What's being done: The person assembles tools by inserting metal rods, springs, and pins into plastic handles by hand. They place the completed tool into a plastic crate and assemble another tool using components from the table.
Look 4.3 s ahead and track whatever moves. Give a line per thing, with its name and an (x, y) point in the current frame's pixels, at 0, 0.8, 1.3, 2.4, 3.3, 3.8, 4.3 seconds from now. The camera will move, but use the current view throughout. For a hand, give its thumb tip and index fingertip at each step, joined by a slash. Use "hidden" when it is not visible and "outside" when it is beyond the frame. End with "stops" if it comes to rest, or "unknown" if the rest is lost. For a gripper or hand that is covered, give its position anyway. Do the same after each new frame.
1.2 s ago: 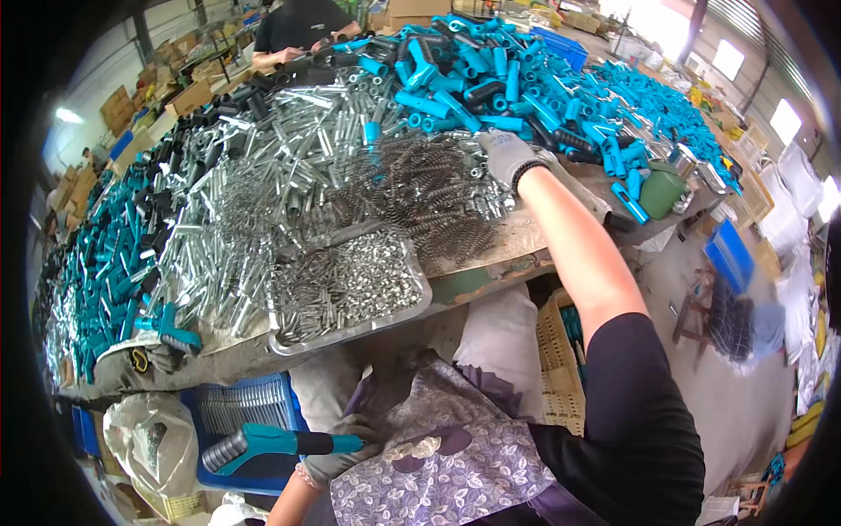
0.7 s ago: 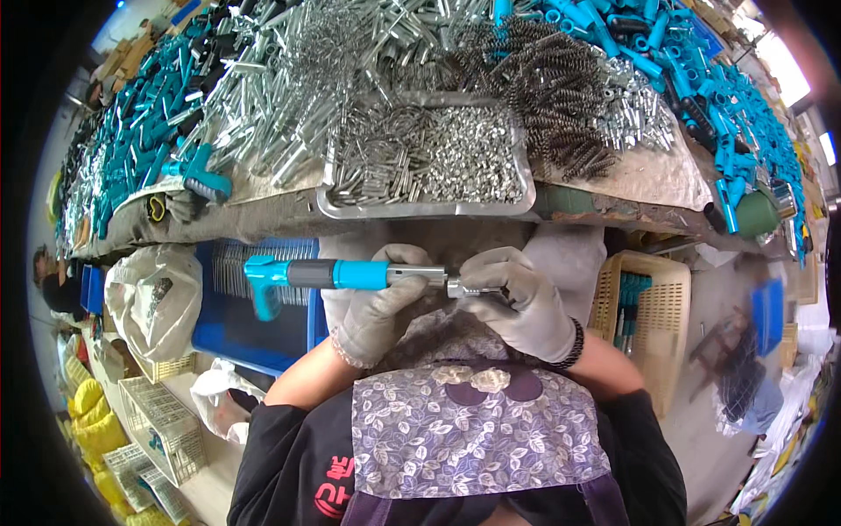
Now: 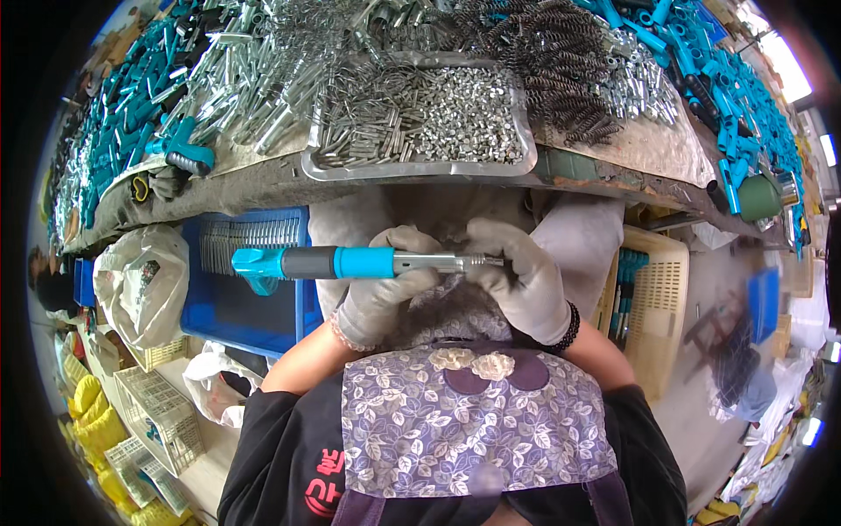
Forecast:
teal and black pistol-grip tool: (339, 262) (344, 267) (345, 265) (509, 220) hidden hidden (518, 259)
left hand: (438, 278)/(429, 251) (438, 278)/(428, 252) (434, 272)/(428, 249) (436, 232)/(441, 211) (479, 207)/(487, 199) (482, 170)/(490, 153) (464, 254)/(477, 225)
right hand: (472, 266)/(472, 236) (479, 268)/(476, 232) (475, 257)/(479, 210) (536, 227)/(533, 220) (468, 248)/(464, 249) (447, 235)/(445, 222) (546, 286)/(551, 276)

